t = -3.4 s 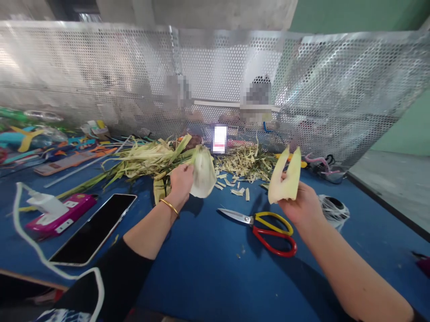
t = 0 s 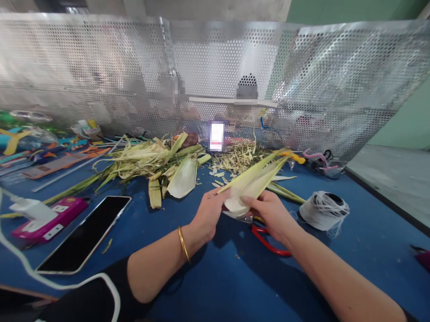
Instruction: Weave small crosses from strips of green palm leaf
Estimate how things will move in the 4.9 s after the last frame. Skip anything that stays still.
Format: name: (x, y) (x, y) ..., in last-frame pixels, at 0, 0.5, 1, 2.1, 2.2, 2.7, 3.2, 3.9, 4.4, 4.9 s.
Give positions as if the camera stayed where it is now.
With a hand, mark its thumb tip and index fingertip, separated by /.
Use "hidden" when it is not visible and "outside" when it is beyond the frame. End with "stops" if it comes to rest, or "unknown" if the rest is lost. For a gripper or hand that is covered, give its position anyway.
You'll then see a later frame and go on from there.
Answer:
forked yellow-green husk leaf: (252, 182) (243, 172) (244, 178) (320, 162) (328, 160) (249, 172) (227, 176) stops
long pale green leaf piece: hidden hidden hidden (222, 165) (219, 165) (219, 162) (251, 180) (225, 213) (246, 203) (235, 211)
left hand: (234, 189)/(240, 189) (222, 184)/(229, 183) (226, 186)/(234, 189) (203, 176)/(211, 170) (203, 174)/(209, 169) (213, 171)/(210, 166) (236, 196)/(234, 186) (224, 178)/(222, 184) (252, 217)/(249, 196) (245, 198)/(240, 204)
right hand: (239, 196)/(238, 198) (246, 190)/(246, 179) (243, 197)/(243, 181) (336, 161)/(343, 159) (336, 159)/(341, 158) (260, 191)/(244, 187) (238, 195)/(239, 195) (230, 229)/(235, 228) (247, 206)/(242, 204) (249, 192)/(250, 193)

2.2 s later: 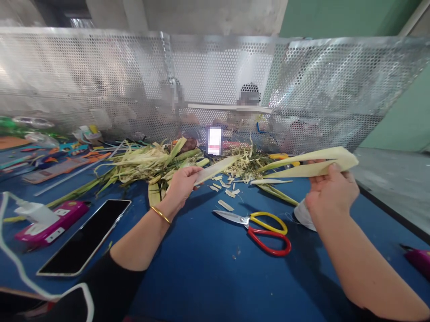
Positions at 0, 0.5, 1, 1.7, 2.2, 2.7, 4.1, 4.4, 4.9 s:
forked yellow-green husk leaf: (316, 163) (244, 174) (221, 180) stops
long pale green leaf piece: (216, 168) (216, 165) (246, 182) (221, 213) (240, 204) (230, 212) (224, 229) stops
left hand: (201, 177)/(207, 172) (210, 174)/(207, 169) (232, 198)/(230, 188) (220, 180)/(219, 186) (245, 215)/(243, 197) (240, 199)/(235, 204) (236, 199)/(237, 208) (236, 200)/(237, 208) (234, 195)/(234, 203)
right hand: (324, 162)/(328, 161) (255, 193)/(240, 189) (233, 196)/(235, 197) (226, 229)/(231, 228) (242, 206)/(238, 205) (244, 193)/(245, 194) (234, 200)/(239, 203) stops

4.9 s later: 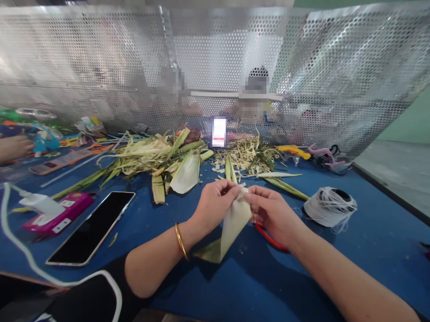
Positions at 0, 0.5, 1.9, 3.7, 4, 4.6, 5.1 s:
long pale green leaf piece: (232, 225) (227, 230) (229, 230) (225, 210) (243, 226) (246, 234) (244, 235)
thin green leaf strip: hidden hidden hidden (294, 221) (267, 228) stops
left hand: (241, 188)/(241, 197) (243, 191)/(242, 200) (239, 189)/(238, 198) (224, 179)/(222, 185) (250, 198)/(245, 200) (246, 195)/(240, 197) (250, 199)/(241, 197)
right hand: (242, 195)/(247, 200) (241, 193)/(248, 198) (240, 194)/(245, 203) (326, 231)/(318, 218) (242, 189)/(248, 197) (240, 196)/(247, 200) (240, 198)/(247, 200)

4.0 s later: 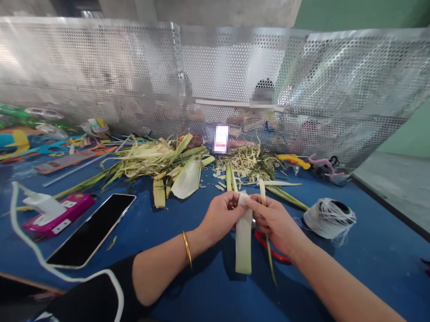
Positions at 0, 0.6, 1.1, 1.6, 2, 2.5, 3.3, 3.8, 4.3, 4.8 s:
long pale green leaf piece: (243, 234) (246, 243) (245, 244) (243, 241) (245, 243) (249, 244) (249, 245) (244, 241) (242, 243) (238, 235)
thin green leaf strip: (267, 237) (268, 235) (269, 235) (268, 232) (268, 234) (270, 232) (268, 231) (267, 232) (269, 226) (267, 228)
left hand: (250, 207)/(246, 208) (247, 203)/(241, 204) (251, 207)/(242, 205) (247, 202)/(243, 207) (247, 203)/(245, 209) (247, 202)/(245, 209) (245, 202)/(245, 209) (246, 200)/(242, 207) (246, 200)/(243, 209) (238, 194)/(237, 201)
right hand: (243, 197)/(249, 205) (241, 204)/(248, 208) (241, 206)/(248, 208) (242, 203)/(248, 206) (244, 201)/(249, 205) (244, 202)/(248, 205) (245, 201)/(249, 208) (242, 203)/(248, 207) (248, 201)/(250, 207) (245, 204)/(253, 213)

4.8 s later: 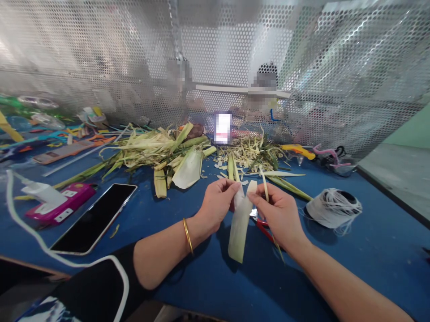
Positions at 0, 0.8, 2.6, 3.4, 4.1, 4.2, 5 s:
long pale green leaf piece: (240, 224) (240, 218) (222, 190) (250, 210) (245, 216) (245, 217) (258, 221)
thin green leaf strip: (271, 217) (271, 217) hidden (270, 205) (268, 240) (264, 238) (272, 246)
left hand: (241, 184)/(239, 191) (246, 187)/(241, 197) (224, 169)/(222, 175) (251, 184)/(252, 189) (259, 192)/(264, 198) (259, 193)/(264, 197) (265, 194)/(271, 197)

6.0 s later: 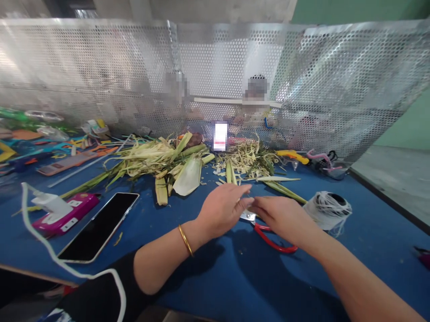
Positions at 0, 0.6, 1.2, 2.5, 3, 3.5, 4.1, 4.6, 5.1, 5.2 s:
narrow pale tapered leaf strip: (275, 179) (275, 179) (275, 179) (275, 179) (270, 178) (276, 157) (242, 211) (258, 220) (249, 219) (250, 221)
long pale green leaf piece: (255, 206) (256, 201) (261, 189) (246, 206) (212, 231) (213, 229) (211, 223) (211, 233) stops
left hand: (251, 199)/(252, 190) (244, 202)/(239, 217) (248, 196)/(248, 212) (246, 205)/(247, 217) (236, 191)/(237, 199) (232, 190)/(234, 196) (237, 183)/(229, 189) (242, 189)/(232, 194) stops
right hand: (253, 206)/(254, 212) (271, 195)/(279, 205) (247, 194)/(248, 202) (245, 198)/(248, 205) (277, 177)/(274, 174) (286, 167)/(282, 167) (235, 198)/(240, 206) (243, 193)/(246, 198) (244, 199)/(243, 199) (244, 199)/(243, 199)

